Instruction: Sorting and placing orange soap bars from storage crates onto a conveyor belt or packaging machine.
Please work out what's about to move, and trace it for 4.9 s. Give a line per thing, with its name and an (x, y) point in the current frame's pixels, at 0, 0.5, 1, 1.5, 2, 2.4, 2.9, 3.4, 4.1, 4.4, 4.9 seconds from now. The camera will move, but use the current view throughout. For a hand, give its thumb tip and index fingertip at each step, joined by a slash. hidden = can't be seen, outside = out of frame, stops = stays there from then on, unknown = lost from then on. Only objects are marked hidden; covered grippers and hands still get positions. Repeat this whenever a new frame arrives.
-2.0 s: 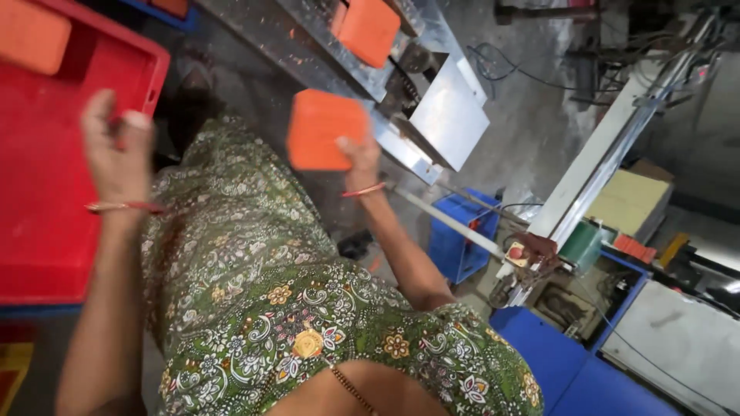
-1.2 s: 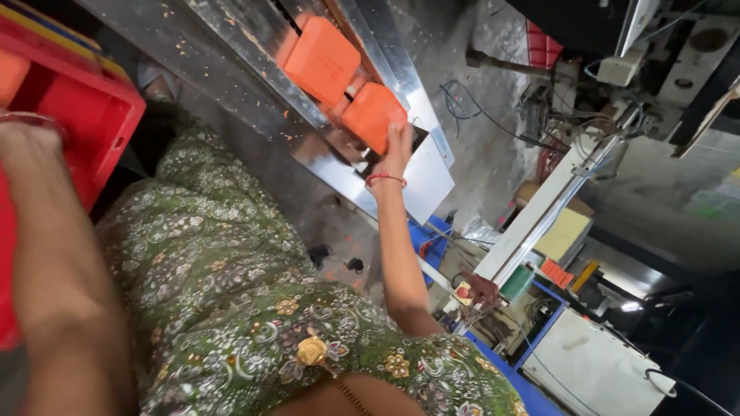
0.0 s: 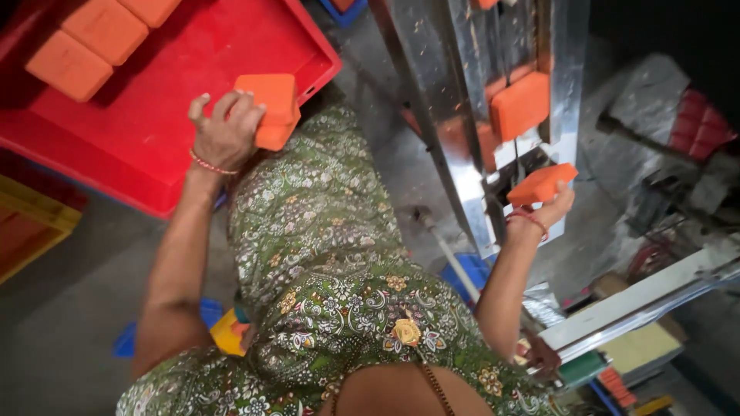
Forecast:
orange soap bar: (542, 185) (564, 189) (545, 126) (619, 129) (619, 129) (619, 129) (619, 129) (619, 129) (619, 129) (619, 129) hidden
orange soap bar: (275, 125) (241, 149) (193, 68) (343, 114) (458, 120) (477, 111) (470, 90) (455, 81) (452, 44) stops
orange soap bar: (266, 98) (486, 187) (628, 293) (686, 310) (572, 188) (573, 156) (599, 148) (621, 174) (612, 194) (526, 174) (444, 96)
left hand: (257, 116)/(256, 102) (290, 163)/(296, 168) (383, 186)/(349, 116) (409, 176)/(387, 133) (486, 178)/(483, 132) (397, 139)/(392, 112) (382, 121)/(380, 97) (482, 159)/(484, 128) (497, 120)/(512, 93) (288, 65)/(275, 36) outside/(124, 4)
right hand: (562, 184)/(561, 173) (570, 184)/(567, 185) (537, 110)/(577, 132) (443, 192)/(455, 142) (534, 182)/(542, 158) (542, 156)/(552, 142) (508, 111)/(569, 117) (523, 143)/(548, 88) (538, 153)/(571, 171) (500, 129)/(555, 134) outside

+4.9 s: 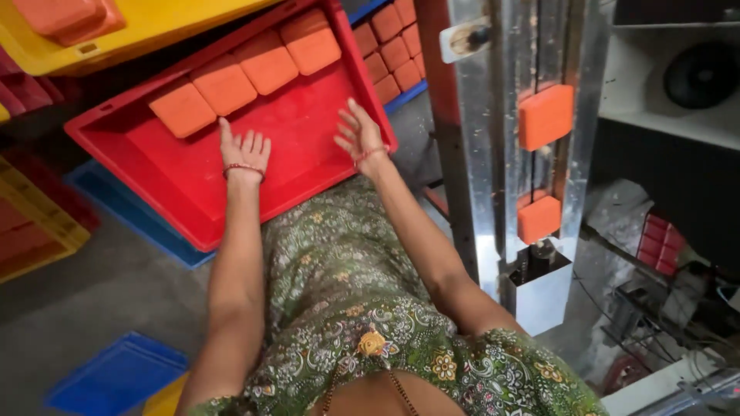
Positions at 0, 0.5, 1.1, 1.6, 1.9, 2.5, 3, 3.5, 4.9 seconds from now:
orange soap bar: hidden hidden (270, 62) (614, 300) (638, 328) (644, 263) (664, 252) (664, 252) hidden
orange soap bar: (310, 42) (302, 26) (339, 92) (554, 279) (571, 295) (574, 219) (600, 248) (654, 276) (654, 276)
orange soap bar: hidden hidden hidden (293, 179) (364, 203) (355, 205) (337, 199) (370, 196) (503, 219)
orange soap bar: (223, 84) (228, 90) (229, 142) (261, 192) (313, 209) (302, 211) (289, 208) (323, 197) (521, 256)
left hand: (223, 122)/(240, 132) (193, 106)/(217, 108) (215, 156)/(209, 146) (263, 211)/(250, 174) (328, 235)/(318, 188) (313, 237)/(303, 186) (293, 228)/(286, 184) (329, 207)/(329, 164) (492, 207)/(500, 193)
right hand: (355, 103)/(352, 102) (319, 24)/(319, 44) (364, 111)/(365, 102) (537, 278)/(531, 267) (544, 285)/(536, 280) (512, 183)/(503, 180) (538, 220)/(529, 216) (468, 209)/(480, 207) (522, 266)/(531, 267)

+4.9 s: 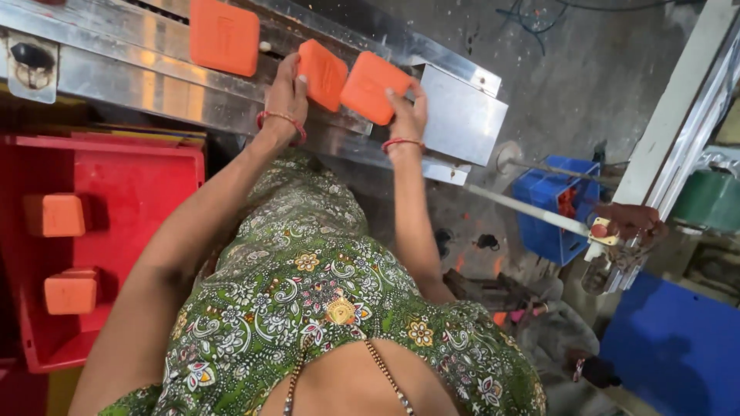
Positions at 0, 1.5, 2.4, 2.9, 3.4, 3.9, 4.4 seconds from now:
orange soap bar: (321, 75) (201, 52) hidden hidden hidden hidden hidden
orange soap bar: (376, 88) (304, 113) (304, 113) hidden hidden hidden hidden
orange soap bar: hidden hidden (39, 223) (42, 275) (179, 243) (292, 120) (273, 107)
orange soap bar: (60, 215) (60, 215) (43, 224) (12, 266) (206, 245) (310, 119) (295, 99)
orange soap bar: hidden hidden hidden (108, 308) (93, 248) (143, 234) (130, 257)
orange soap bar: (71, 292) (71, 292) (67, 309) (101, 328) (72, 290) (123, 275) (114, 295)
left hand: (301, 77)/(295, 55) (140, 254)/(146, 245) (51, 328)/(86, 300) (100, 340)/(101, 328) (74, 311)/(72, 273) (119, 295)/(117, 248) (114, 313)/(109, 269)
right hand: (391, 93)/(409, 80) (218, 116)/(218, 85) (20, 222)/(60, 210) (77, 270)/(26, 258) (229, 256)/(233, 208) (321, 125)/(330, 103) (282, 106)/(323, 62)

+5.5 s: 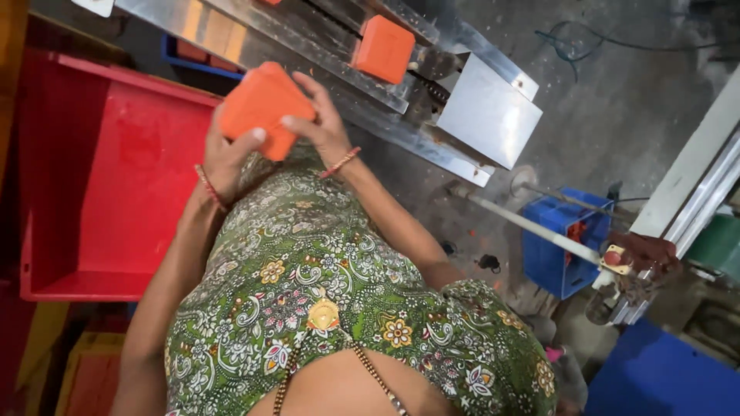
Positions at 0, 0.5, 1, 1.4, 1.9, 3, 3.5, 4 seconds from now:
red plastic crate: (116, 179) (116, 179) (116, 179) (116, 179) (123, 204) (210, 255) (219, 287) (183, 345)
orange soap bar: (271, 113) (384, 57) (363, 50) (363, 49) (340, 10) (340, 10) (340, 10) hidden
orange soap bar: (265, 109) (385, 50) (363, 43) (392, 40) (423, 35) (64, 41) stops
pair of orange soap bars: hidden hidden hidden hidden hidden (43, 136) (31, 171) (31, 204)
left hand: (253, 131)/(244, 98) (189, 156)/(173, 129) (157, 164)/(139, 144) (156, 155)/(136, 135) (204, 191)/(187, 181) (161, 334)/(138, 324) (174, 327)/(173, 325) (159, 292)/(150, 296)
right hand: (283, 123)/(291, 77) (398, 50)/(406, 29) (373, 54)/(414, 35) (388, 42)/(437, 23) (423, 29)/(470, 11) (134, 63)/(131, 36) (38, 152)/(64, 150) (34, 179)/(69, 171)

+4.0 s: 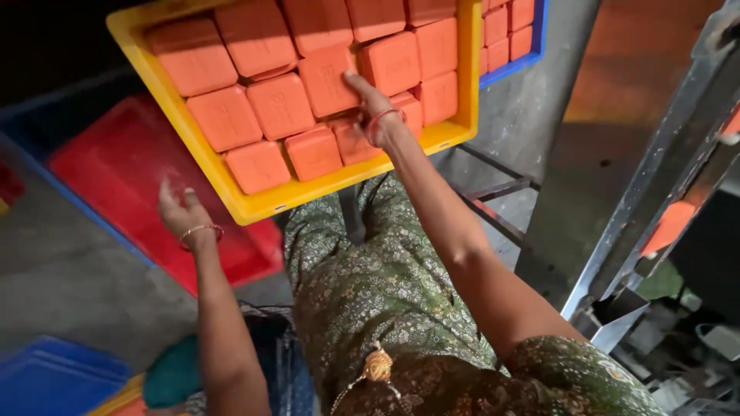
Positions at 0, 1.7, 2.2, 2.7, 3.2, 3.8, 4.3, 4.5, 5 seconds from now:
pair of orange soap bars: (331, 81) (587, 229) (565, 248) (541, 225) stops
orange soap bar: (405, 118) (405, 118) (405, 118) (293, 104) (277, 88) (314, 159) (387, 200) (438, 226) (462, 250)
orange soap bar: hidden hidden hidden (229, 100) (173, 63) (346, 93) (565, 258) (728, 343) (626, 297)
orange soap bar: hidden (287, 106) (213, 93) (206, 97) (164, 73) (289, 69) (422, 189) (544, 232) (523, 222)
left hand: (187, 188)/(169, 179) (238, 23)/(240, 60) (197, 94)/(201, 96) (180, 96)/(169, 93) (151, 72)/(129, 68) (288, 57)/(261, 54) (403, 173)/(396, 118) (503, 217)/(512, 164) (487, 201)/(507, 178)
right hand: (348, 71)/(343, 82) (568, 231)/(604, 243) (557, 251)/(571, 255) (292, 119)/(317, 116) (274, 92)/(309, 89) (331, 173)/(347, 165) (432, 240)/(428, 216) (485, 267)/(480, 242) (494, 292)/(492, 277)

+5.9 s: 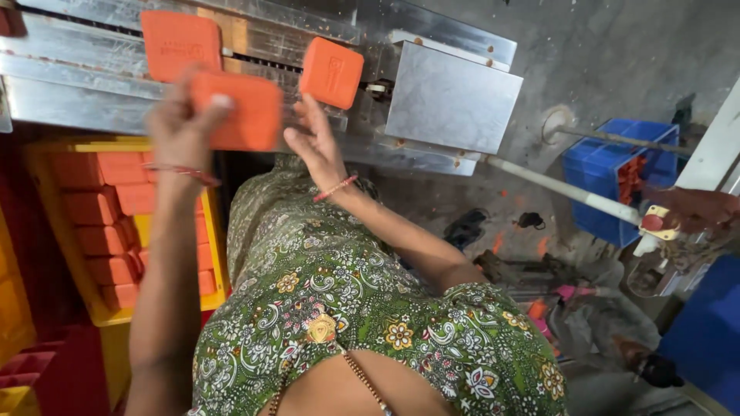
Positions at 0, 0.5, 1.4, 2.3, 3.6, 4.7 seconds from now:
orange soap bar: (235, 111) (358, 100) (270, 170) hidden hidden hidden
orange soap bar: hidden hidden (180, 272) (108, 302) (203, 201) (304, 114)
orange soap bar: hidden hidden (176, 272) (117, 311) (175, 215) (160, 191)
left hand: (223, 101)/(207, 66) (182, 192)/(169, 183) (198, 270)/(161, 273) (110, 320)/(100, 312) (158, 219)/(158, 174) (135, 180)/(139, 166)
right hand: (295, 131)/(315, 94) (378, 107)/(409, 85) (194, 255)/(201, 230) (146, 223)/(138, 218) (206, 219)/(213, 166) (319, 98)/(332, 77)

